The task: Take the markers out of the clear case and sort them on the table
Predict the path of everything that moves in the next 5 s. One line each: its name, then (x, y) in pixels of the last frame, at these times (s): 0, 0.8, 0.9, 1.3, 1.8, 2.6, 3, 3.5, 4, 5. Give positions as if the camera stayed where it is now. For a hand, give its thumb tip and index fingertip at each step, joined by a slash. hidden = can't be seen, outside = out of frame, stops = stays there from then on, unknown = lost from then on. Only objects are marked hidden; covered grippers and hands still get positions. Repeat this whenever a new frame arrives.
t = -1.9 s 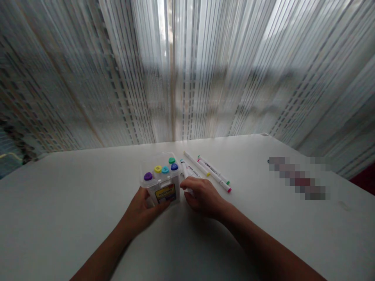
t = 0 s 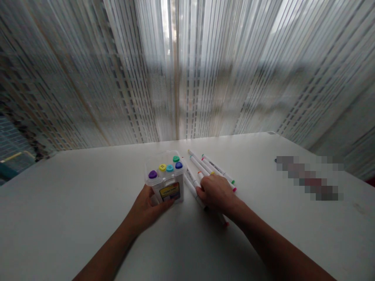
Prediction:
white marker with red ends: (191, 175) (195, 176) (195, 176) (198, 179) (200, 190) stops
white marker with green ends: (219, 169) (219, 169) (219, 169) (219, 169) (219, 169) (219, 169) (212, 165) (215, 164) (217, 161) (227, 173)
white marker with pink ends: (219, 175) (219, 175) (219, 175) (219, 175) (219, 175) (219, 175) (211, 168) (214, 175) (217, 178) (221, 171)
white marker with yellow ends: (202, 163) (202, 163) (202, 163) (202, 163) (202, 163) (202, 163) (202, 163) (202, 163) (200, 165) (210, 163)
right hand: (198, 186)/(202, 187) (198, 185)/(196, 186) (198, 187)/(196, 189) (199, 191)/(194, 194) (195, 197)/(190, 198) (198, 184)/(193, 182) (217, 171)/(215, 174) (215, 172)/(213, 173) (211, 173)/(208, 175) (210, 174)/(207, 176)

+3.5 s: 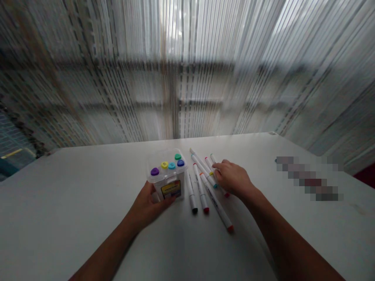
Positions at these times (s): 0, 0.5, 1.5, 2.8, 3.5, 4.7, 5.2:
white marker with black ends: (192, 193) (192, 193) (192, 193) (187, 193) (198, 190) (205, 200) (205, 200)
white marker with green ends: (216, 162) (219, 160) (228, 172) stops
white marker with pink ends: (215, 173) (218, 176) (223, 170) stops
white marker with yellow ends: (202, 162) (201, 164) (212, 161) (217, 162) stops
white marker with teal ends: (204, 171) (204, 171) (206, 167) (211, 161) stops
left hand: (175, 196)/(168, 181) (174, 196)/(168, 182) (174, 196)/(168, 180) (174, 195)/(169, 180) (175, 195)/(170, 179) (168, 189)/(156, 168) (169, 186)/(151, 169)
right hand: (216, 170)/(214, 172) (212, 172)/(209, 173) (211, 173)/(208, 175) (195, 189)/(186, 191) (196, 176)/(187, 174) (203, 156)/(192, 166) (200, 161)/(190, 169)

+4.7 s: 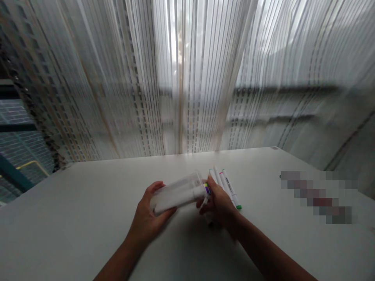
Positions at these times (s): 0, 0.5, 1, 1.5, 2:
right hand: (205, 172)/(195, 182) (203, 177)/(193, 185) (200, 180)/(196, 185) (199, 184)/(199, 186) (201, 183)/(199, 182)

